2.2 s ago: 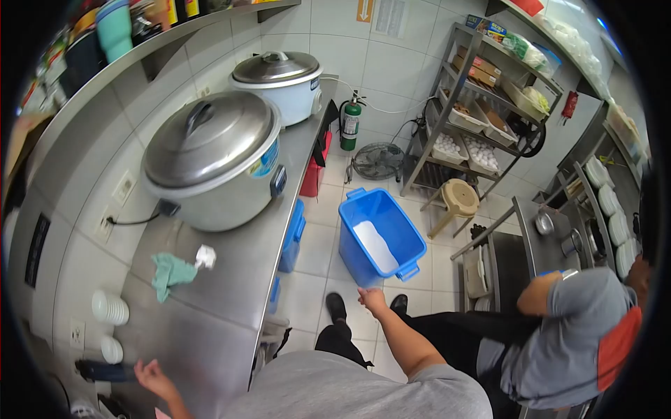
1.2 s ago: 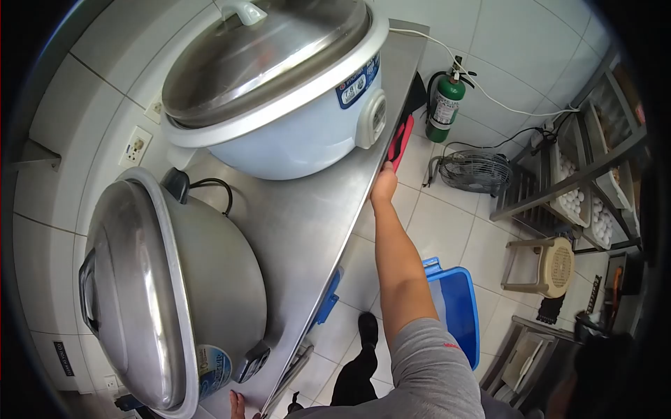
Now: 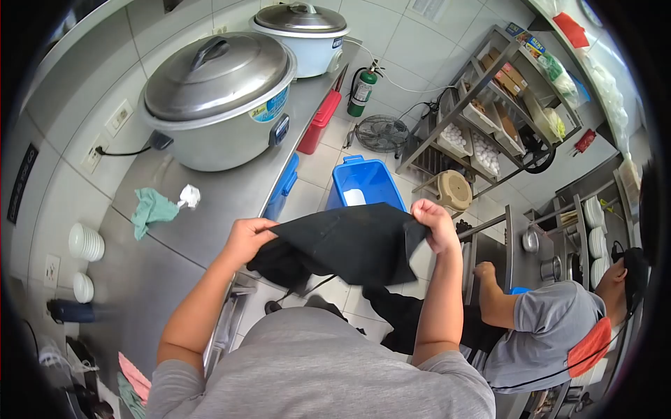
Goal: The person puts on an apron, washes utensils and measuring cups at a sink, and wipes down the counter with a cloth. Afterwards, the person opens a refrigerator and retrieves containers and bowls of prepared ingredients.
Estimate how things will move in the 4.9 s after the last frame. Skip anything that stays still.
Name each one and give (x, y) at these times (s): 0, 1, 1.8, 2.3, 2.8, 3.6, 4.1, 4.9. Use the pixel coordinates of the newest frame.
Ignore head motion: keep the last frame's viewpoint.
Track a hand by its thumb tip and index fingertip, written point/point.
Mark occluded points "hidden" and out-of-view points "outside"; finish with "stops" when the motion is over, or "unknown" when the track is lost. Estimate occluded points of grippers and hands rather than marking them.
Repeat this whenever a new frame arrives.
black apron: (341, 246) outside hidden hidden hidden hidden hidden hidden
left hand: (277, 231)/(281, 229) outside unknown
right hand: (413, 212)/(413, 211) outside outside/(224, 418) outside outside outside outside outside

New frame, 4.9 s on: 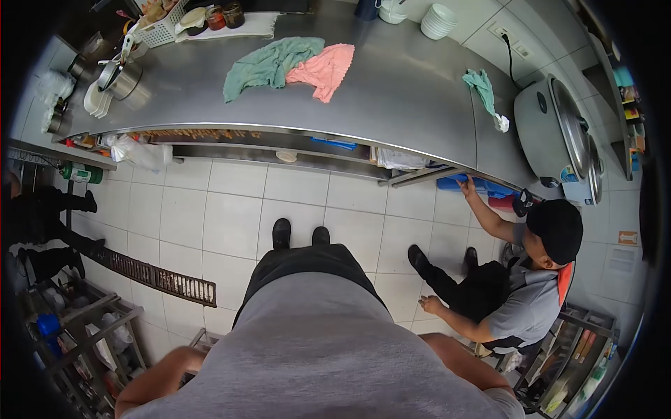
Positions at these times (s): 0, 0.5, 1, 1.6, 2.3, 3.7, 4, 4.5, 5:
left hand: (235, 363)/(235, 361) (233, 348)/(234, 346) (229, 344)/(231, 342) (195, 235)/(187, 236) (342, 245)/(346, 246) (173, 184)/(173, 176) (175, 162)/(176, 155) (155, 133)/(152, 128) (171, 94)/(171, 88)
right hand: (403, 359)/(406, 359) (391, 365)/(394, 364) (386, 362)/(388, 360) (407, 254)/(403, 247) (298, 218)/(294, 214) (180, 186)/(174, 179) (170, 158)/(168, 155) (169, 102)/(171, 109) (170, 100)/(171, 107)

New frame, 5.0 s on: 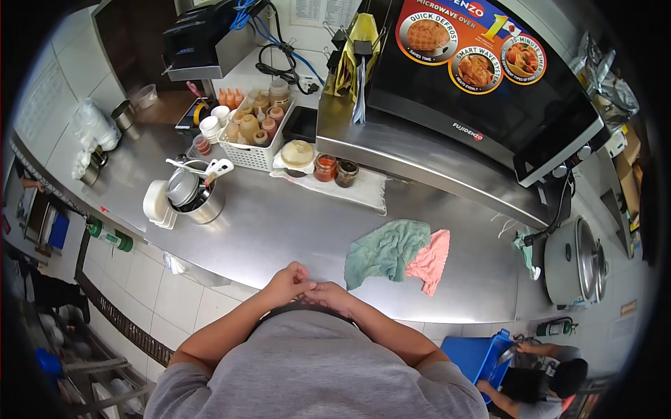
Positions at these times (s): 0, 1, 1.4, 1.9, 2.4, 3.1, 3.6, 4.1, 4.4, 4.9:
large green cloth: (384, 251) (384, 251) (384, 251) (378, 255) (345, 263) (426, 250) stops
pink cloth: (431, 260) (431, 260) (431, 260) (433, 255) (433, 265) (432, 278) stops
white rectangular container: (158, 203) (158, 203) (158, 203) (158, 203) (158, 203) (157, 202) (141, 192) (269, 246) (301, 235) (290, 240)
white rectangular container: hidden hidden hidden hidden hidden hidden hidden (248, 239) (277, 228) (279, 240)
white rectangular container: hidden hidden hidden hidden hidden hidden hidden (247, 238) (258, 233) (259, 231)
left hand: (308, 288)/(304, 278) (284, 284)/(284, 290) (282, 288)/(282, 291) (265, 282)/(264, 288) (353, 255)/(350, 260) (163, 218)/(138, 214) (135, 211)/(133, 200) (225, 230)/(233, 212) (238, 230)/(242, 213) (257, 237)/(250, 213)
right hand: (305, 292)/(300, 294) (285, 288)/(282, 289) (284, 292)/(288, 288) (367, 246)/(378, 235) (358, 245)/(362, 244) (334, 249)/(343, 232) (194, 239)/(197, 220) (267, 243)/(274, 237) (291, 234)/(301, 222) (302, 236)/(303, 229)

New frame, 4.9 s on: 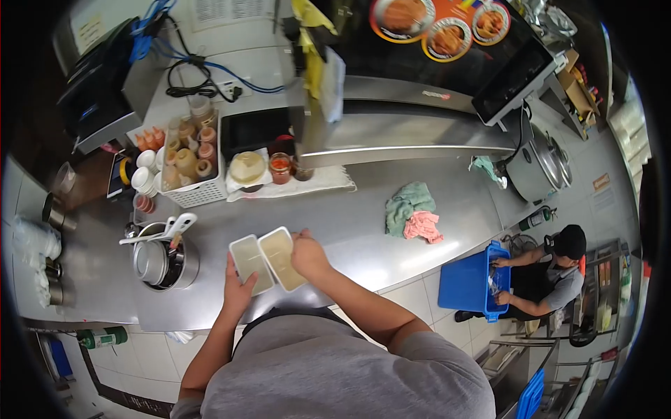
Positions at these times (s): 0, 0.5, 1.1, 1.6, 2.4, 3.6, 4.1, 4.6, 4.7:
white rectangular container: (283, 258) (312, 235) stops
white rectangular container: (276, 264) (276, 249) stops
small round metal pan: (151, 261) (151, 261) (151, 261) (151, 261) (135, 296) (124, 309) (104, 317) stops
steel cup of utensils: (172, 264) (172, 264) (172, 264) (172, 264) (172, 264) (172, 264) (173, 262) (92, 267) (96, 282)
steel pot with white scoops: (178, 266) (178, 266) (178, 266) (178, 266) (178, 266) (145, 263) (163, 259) stops
left hand: (255, 274)/(233, 252) (268, 265)/(240, 244) (259, 281)/(231, 265) (184, 288)/(154, 268) (123, 304)/(131, 299) (134, 307)/(123, 296) (146, 254)/(151, 248) (81, 276)/(79, 259) (88, 297)/(82, 277)
right hand: (297, 250)/(294, 242) (326, 228)/(330, 210) (348, 217)/(351, 205) (288, 231)/(287, 215) (161, 275)/(160, 271) (151, 262)/(152, 253) (183, 264)/(192, 259) (179, 270)/(196, 257) (172, 272)/(189, 269)

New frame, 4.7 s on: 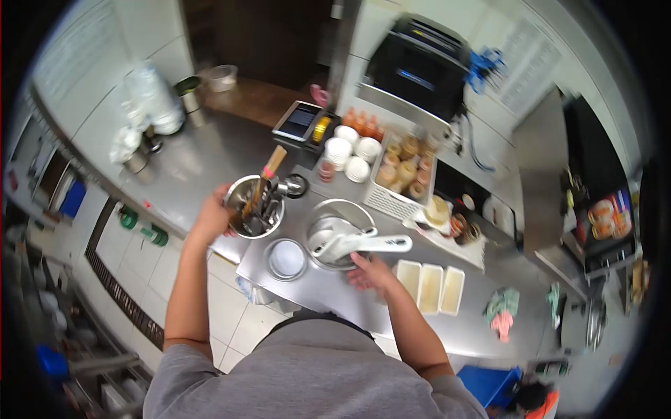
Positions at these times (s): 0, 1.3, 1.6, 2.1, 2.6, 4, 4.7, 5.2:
steel cup of utensils: (254, 206) (75, 286) (53, 261) (39, 237) (36, 183) (50, 113) (64, 108) (63, 108)
steel pot with white scoops: (340, 234) (96, 240) (70, 226) (58, 198) (56, 164) (52, 140) stops
left hand: (234, 214)/(237, 188) (74, 298)/(69, 293) (52, 269)/(49, 267) (38, 242)/(36, 243) (35, 188)/(34, 189) (49, 116)/(48, 117) (65, 114)/(65, 114) (65, 114)/(65, 115)
right hand: (353, 256)/(357, 259) (92, 241)/(96, 246) (66, 219)/(69, 223) (54, 195)/(56, 199) (53, 162)/(54, 164) (69, 110)/(68, 108) stops

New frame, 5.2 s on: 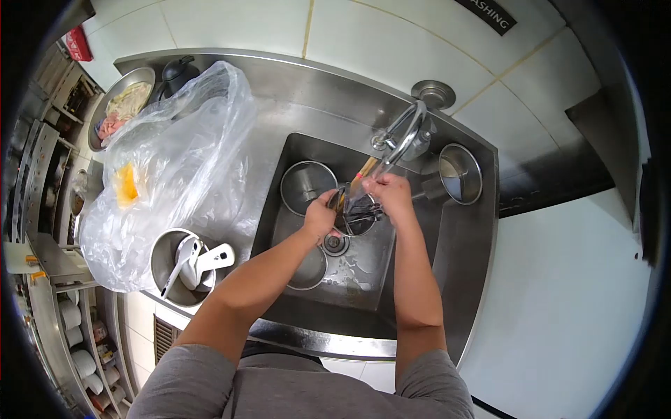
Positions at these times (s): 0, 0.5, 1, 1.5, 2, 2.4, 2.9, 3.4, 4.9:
steel cup of utensils: (354, 211) (354, 215) (369, 209) (352, 212) (243, 206) (222, 205) (222, 205) (229, 204) (219, 246)
steel pot with white scoops: (185, 267) (185, 267) (185, 267) (185, 267) (185, 267) (185, 267) (262, 276) (357, 208) (353, 209)
left hand: (333, 216)/(337, 192) (337, 215)/(342, 191) (351, 212)/(350, 202) (331, 221)/(328, 205) (256, 221)/(243, 216) (269, 274)/(281, 271) (161, 300)/(171, 296) (241, 236)/(232, 229) (193, 241)/(191, 235)
right hand: (369, 181)/(371, 184) (363, 228)/(358, 225) (372, 225)/(376, 214) (381, 231)/(375, 223) (333, 202)/(329, 202) (227, 279)/(237, 277) (282, 299)/(274, 293) (353, 239)/(345, 235) (351, 240)/(344, 235)

